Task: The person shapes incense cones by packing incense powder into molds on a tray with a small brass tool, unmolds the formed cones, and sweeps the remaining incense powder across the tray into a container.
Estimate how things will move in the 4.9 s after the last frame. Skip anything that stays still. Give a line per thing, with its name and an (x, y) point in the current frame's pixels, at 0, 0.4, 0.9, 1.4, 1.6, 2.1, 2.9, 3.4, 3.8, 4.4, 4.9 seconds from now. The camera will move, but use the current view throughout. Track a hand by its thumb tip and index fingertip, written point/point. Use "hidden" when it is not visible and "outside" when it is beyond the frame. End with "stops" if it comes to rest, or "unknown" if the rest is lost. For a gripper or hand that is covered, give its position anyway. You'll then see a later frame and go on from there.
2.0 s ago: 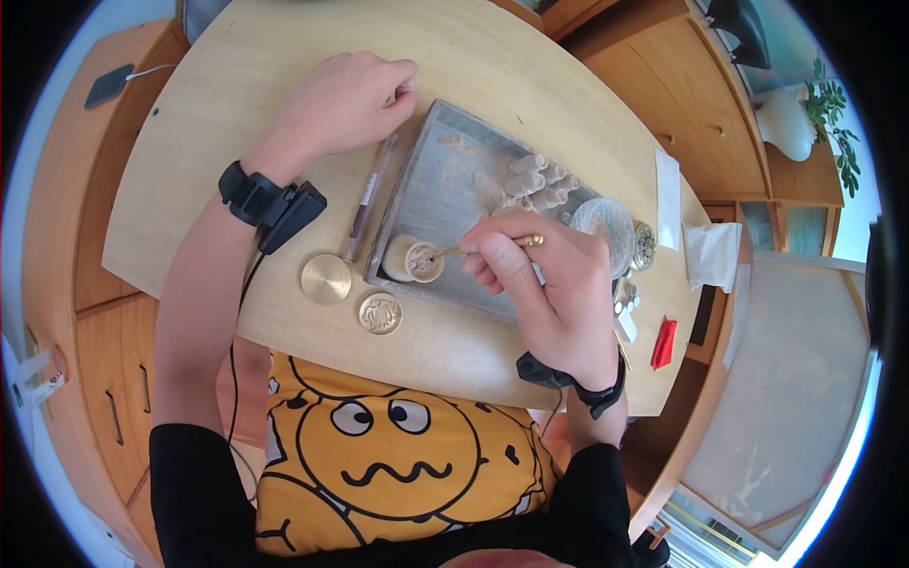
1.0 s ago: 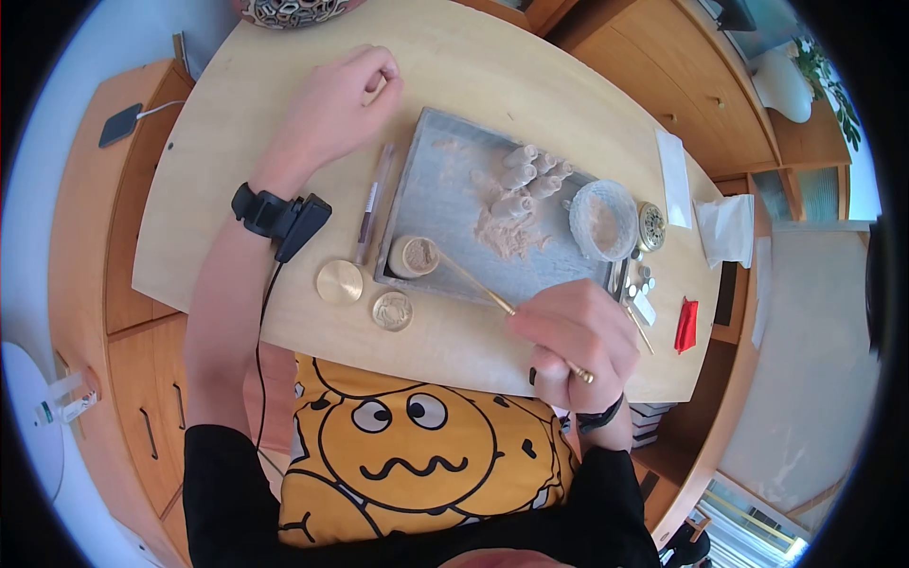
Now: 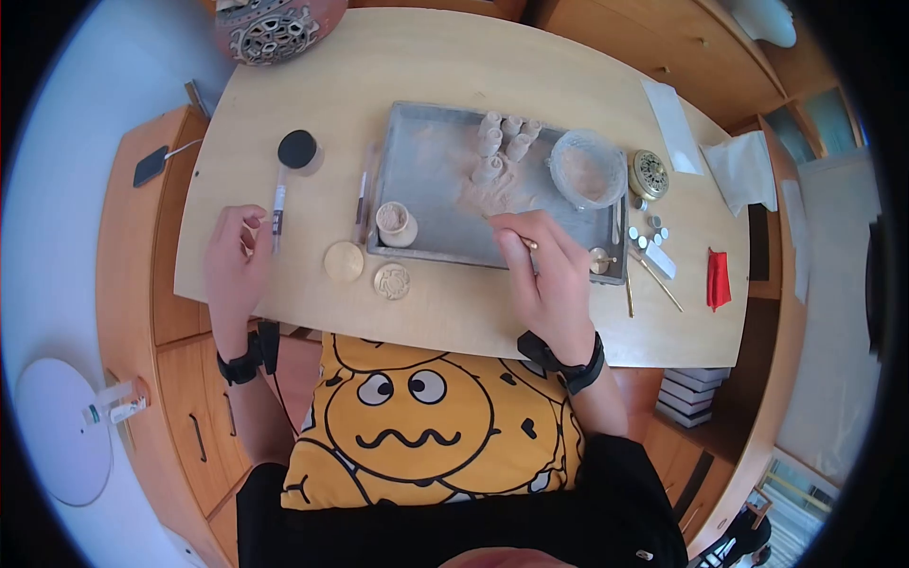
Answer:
long thin brass incense spoon: (507, 230) (517, 225) (530, 231) (530, 230) (525, 231) (517, 228) (480, 129) (413, 85) (418, 83) (419, 83) (433, 81)
left hand: (264, 225)/(260, 215) (262, 280)/(250, 265) (259, 280)/(252, 269) (254, 276)/(253, 269) (252, 278)/(251, 269) (232, 519)/(216, 501) unknown
right hand: (500, 236)/(499, 225) (518, 229)/(506, 223) (534, 231)/(515, 224) (537, 233)/(517, 223) (533, 234)/(513, 225) (529, 236)/(511, 226) (479, 104)/(470, 110) (417, 69)/(422, 84) (429, 65)/(431, 81) (427, 67)/(431, 81) (444, 65)/(446, 80)

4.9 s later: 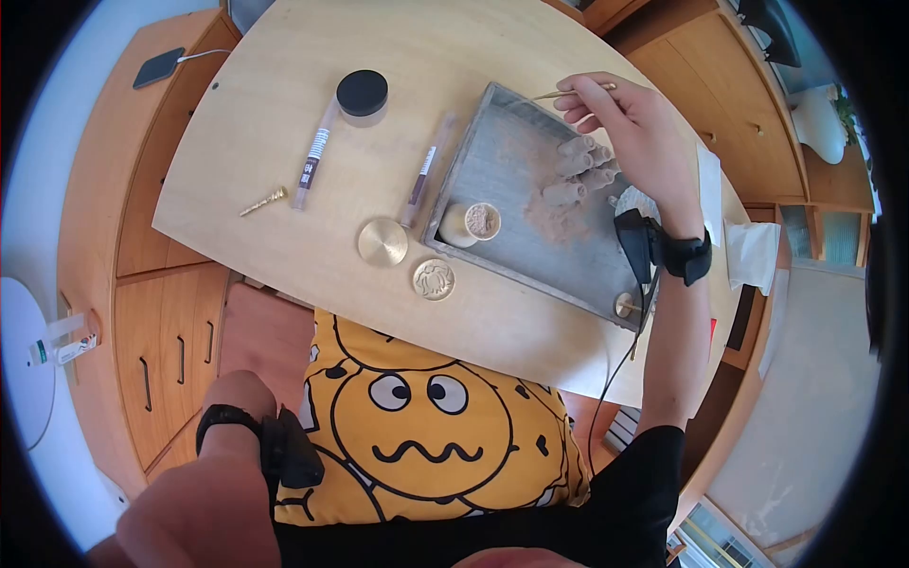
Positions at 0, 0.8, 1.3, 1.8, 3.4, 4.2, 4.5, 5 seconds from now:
long thin brass incense spoon: (560, 94) (575, 114) (558, 99) (513, 61) (545, 110) (598, 173) (545, 122) (558, 133)
right hand: (584, 86)/(568, 97) (593, 107)/(579, 112) (582, 83)/(571, 97) (509, 26)/(516, 56) (564, 106)/(555, 116) (602, 164)/(588, 163) (565, 127)/(554, 127) (570, 141)/(560, 138)

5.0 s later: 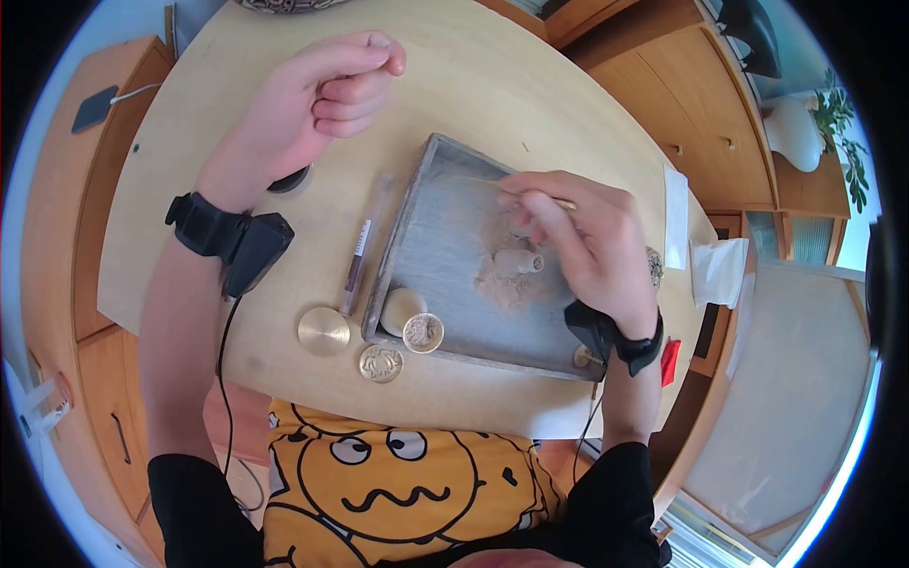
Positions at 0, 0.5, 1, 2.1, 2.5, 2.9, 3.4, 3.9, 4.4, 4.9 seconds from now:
long thin brass incense spoon: (518, 190) (555, 225) (556, 248) (554, 233) (544, 250) (524, 205) (533, 201) (553, 242) (556, 274) (543, 258)
right hand: (532, 201)/(521, 194) (553, 225)/(535, 215) (558, 250)/(547, 242) (554, 237)/(540, 231) (562, 244)/(545, 243) (545, 210)/(525, 204) (549, 211)/(536, 201) (563, 249)/(553, 236) (564, 274)/(554, 265) (550, 269)/(542, 257)

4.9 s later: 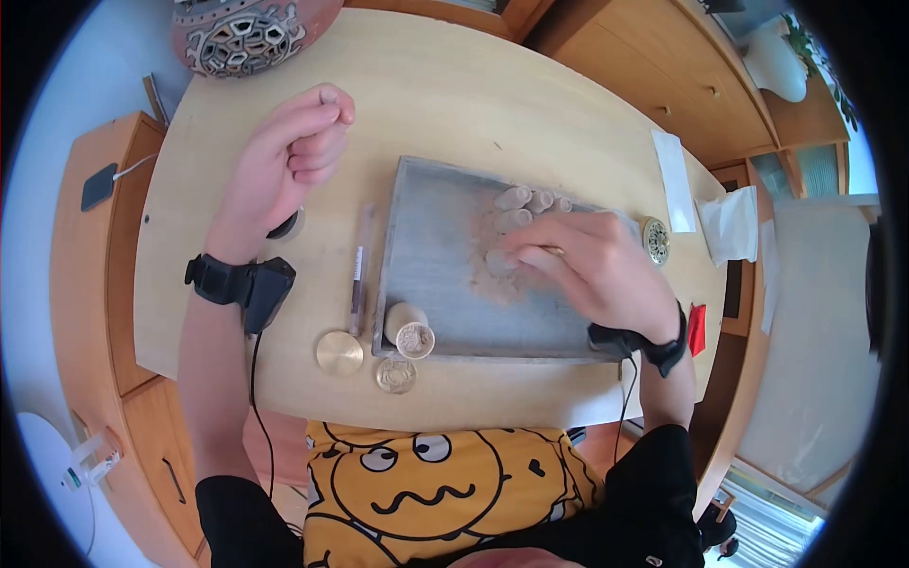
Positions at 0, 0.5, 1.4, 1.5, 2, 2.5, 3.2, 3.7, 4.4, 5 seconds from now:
long thin brass incense spoon: (517, 248) (479, 229) (538, 263) (507, 247) (519, 209) hidden hidden (479, 164) (489, 166) hidden
right hand: (525, 258)/(516, 248) (495, 246)/(488, 234) (542, 275)/(539, 261) (511, 264)/(509, 250) (520, 225)/(512, 214) (487, 174)/(486, 174) (538, 224)/(530, 222) (496, 199)/(499, 195) (510, 205)/(510, 199) (527, 227)/(526, 220)

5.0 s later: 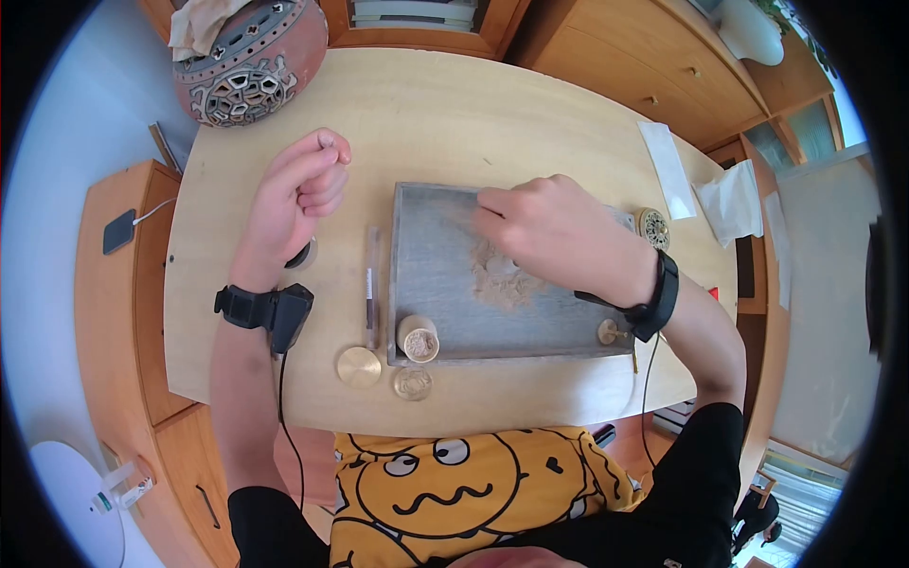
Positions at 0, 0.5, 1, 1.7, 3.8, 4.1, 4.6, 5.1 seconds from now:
right hand: (514, 233)/(513, 227) (526, 242)/(522, 234) (521, 244)/(518, 236) (522, 239)/(517, 232) (473, 214)/(472, 205) (491, 215)/(488, 206) (518, 215)/(507, 207) (497, 214)/(491, 205)

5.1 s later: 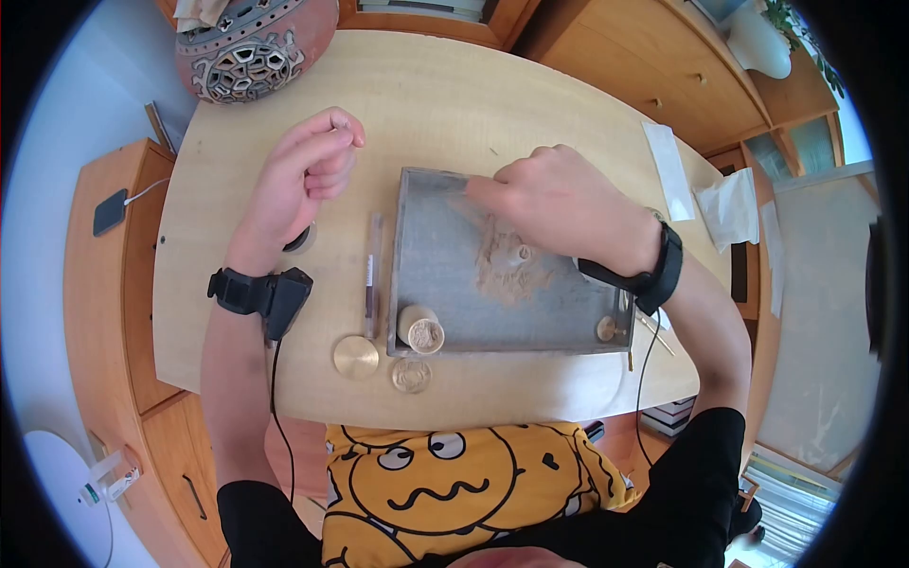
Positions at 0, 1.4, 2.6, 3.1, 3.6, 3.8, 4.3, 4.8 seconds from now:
right hand: (506, 206)/(500, 197) (505, 207)/(505, 201) (509, 214)/(497, 203) (532, 222)/(536, 218) (538, 225)/(541, 220) (513, 219)/(505, 209) (528, 222)/(514, 211) (520, 230)/(530, 231)

